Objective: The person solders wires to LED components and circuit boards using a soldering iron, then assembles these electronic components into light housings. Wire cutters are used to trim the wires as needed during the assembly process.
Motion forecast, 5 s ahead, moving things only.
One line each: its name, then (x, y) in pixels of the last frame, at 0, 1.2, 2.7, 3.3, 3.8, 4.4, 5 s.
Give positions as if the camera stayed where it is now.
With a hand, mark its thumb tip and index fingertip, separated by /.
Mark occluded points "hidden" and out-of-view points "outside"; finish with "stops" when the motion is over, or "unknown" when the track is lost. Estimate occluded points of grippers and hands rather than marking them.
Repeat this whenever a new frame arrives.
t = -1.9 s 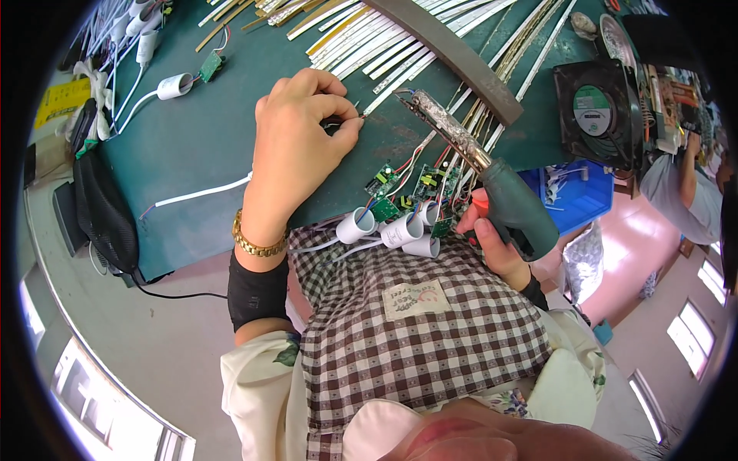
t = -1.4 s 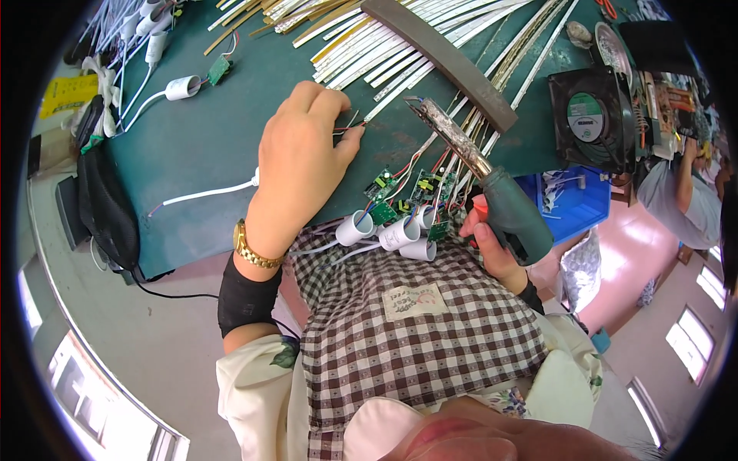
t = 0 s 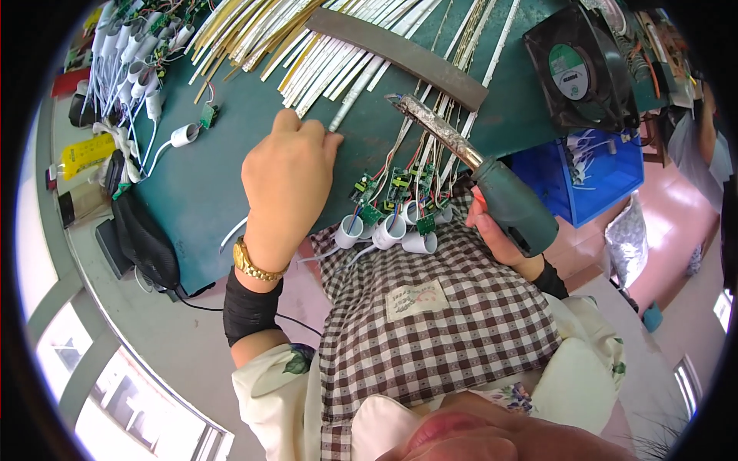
green soldering gun with orange trigger: (503, 194) (498, 200) (502, 198) (509, 194) (531, 191) (528, 184) (525, 178)
white socket with cable and circuit board: (254, 214) hidden hidden hidden hidden (319, 224) (336, 221)
white socket with cable and circuit board: (184, 136) (184, 136) (184, 136) (184, 136) (184, 136) (184, 136) (215, 133)
long white LED strip: (371, 69) (371, 69) (371, 69) (371, 69) (377, 70) (417, 95) (415, 95)
left hand: (327, 141)/(313, 144) (339, 139)/(334, 135) (341, 147)/(339, 145) (339, 144)/(336, 143) (331, 146)/(328, 140) (383, 197)/(383, 164) (255, 105)/(255, 105)
right hand: (476, 218)/(473, 186) (467, 225)/(469, 202) (470, 227)/(468, 194) (473, 218)/(472, 203) (493, 215)/(496, 187) (493, 209)/(494, 182) (488, 204)/(490, 174)

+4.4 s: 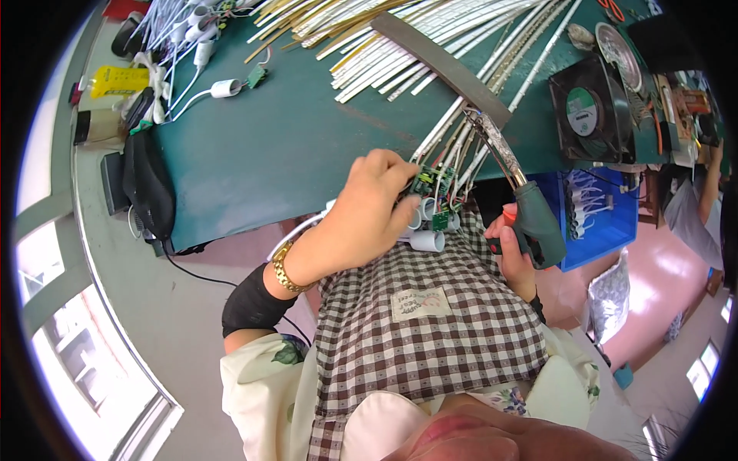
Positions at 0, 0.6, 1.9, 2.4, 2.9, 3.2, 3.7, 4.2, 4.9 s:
green soldering gun with orange trigger: (534, 212) (533, 205) (507, 142) (523, 140) (503, 135) (474, 135) (467, 139) (462, 146) (501, 145)
white socket with cable and circuit board: (334, 209) (357, 229) stops
white socket with cable and circuit board: (226, 89) (263, 92) (390, 178) (390, 170) (390, 170) (396, 167) (385, 160) (386, 157) (396, 160)
long white LED strip: (453, 112) (447, 141) stops
left hand: (405, 194)/(412, 163) (306, 80)/(305, 80) (439, 204)/(429, 183) (444, 176)/(439, 173) (430, 175)/(429, 173) (424, 176)/(429, 175) (427, 179)/(422, 171) (429, 181)/(420, 174) (436, 172)/(434, 169)
right hand: (499, 230)/(504, 206) (496, 224)/(502, 197) (446, 191)/(456, 170) (467, 173)/(490, 126) (465, 188)/(471, 156) (448, 184)/(456, 166) (443, 176)/(457, 158) (441, 190)/(459, 162) (462, 178)/(500, 127)

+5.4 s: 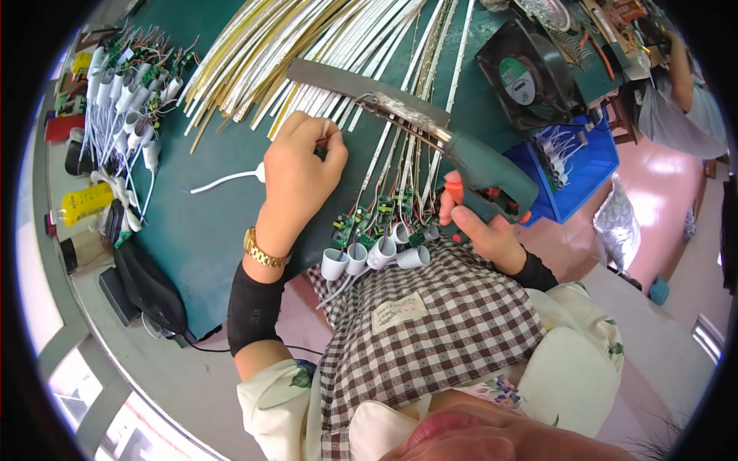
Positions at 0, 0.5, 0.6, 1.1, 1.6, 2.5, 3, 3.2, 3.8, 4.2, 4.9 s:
green soldering gun with orange trigger: (480, 165) (482, 203) (478, 207) (476, 211) (475, 207) (477, 206) (483, 209) (488, 205) (498, 202) (495, 198) (477, 199)
left hand: (336, 136)/(333, 136) (346, 143)/(338, 145) (342, 143)/(335, 144) (343, 145)/(337, 147) (345, 144)/(337, 147) (342, 147)/(335, 149) stops
right hand: (450, 213)/(445, 177) (458, 232)/(453, 201) (452, 238)/(449, 216) (450, 241)/(447, 222) (452, 234)/(450, 219) (452, 237)/(446, 213) (456, 236)/(453, 205) (458, 233)/(455, 201) (459, 233)/(460, 199) (458, 234)/(457, 197) (454, 231)/(450, 202)

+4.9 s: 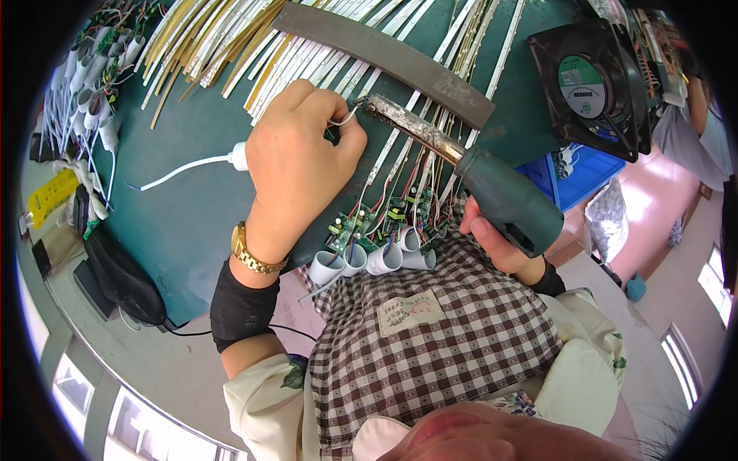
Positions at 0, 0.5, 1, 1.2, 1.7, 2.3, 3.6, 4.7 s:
green soldering gun with orange trigger: (498, 189) (520, 185) (531, 185) (536, 187) (534, 183) (516, 185) (585, 188) (608, 43)
white socket with cable and circuit board: (243, 156) (242, 154) (241, 156) (241, 158) (240, 149) (242, 153) (236, 142) (287, 209)
long white LED strip: (374, 77) (374, 77) (374, 77) (374, 77) (374, 77) (374, 77) (374, 77) (387, 107)
left hand: (344, 119)/(337, 122) (344, 116)/(336, 120) (343, 116)/(335, 120) (342, 118)/(332, 118) (344, 108)/(341, 104) (351, 108)/(345, 110) (340, 99)/(337, 100) (368, 172)/(363, 144)
right hand: (469, 223)/(466, 189) (480, 221)/(481, 179) (487, 221)/(487, 178) (493, 218)/(491, 176) (492, 216)/(489, 175) (478, 217)/(477, 180) (539, 210)/(540, 167) (620, 52)/(603, 38)

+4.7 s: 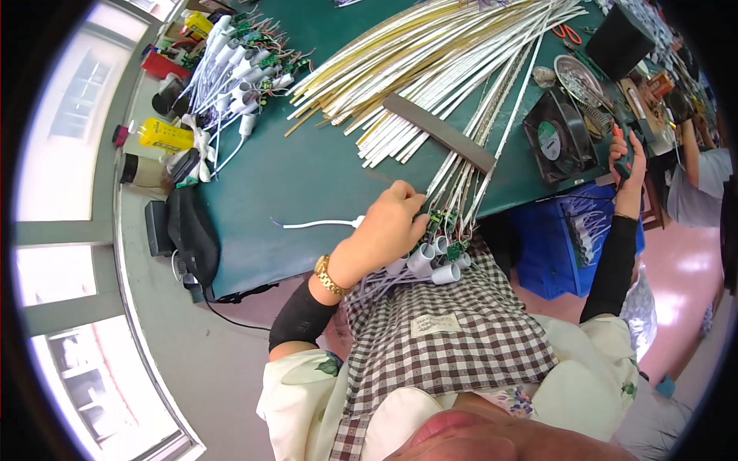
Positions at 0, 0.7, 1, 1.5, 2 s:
white socket with cable and circuit board: (366, 222) (359, 238) (367, 243) stops
left hand: (425, 219)/(425, 200) (415, 253)/(405, 207) (317, 223)/(307, 199) (298, 247)/(286, 229) (283, 245)/(280, 228)
right hand: (631, 134)/(617, 125) (621, 135)/(629, 144) (633, 223)/(636, 218) (607, 260)/(612, 263) (583, 260)/(593, 276)

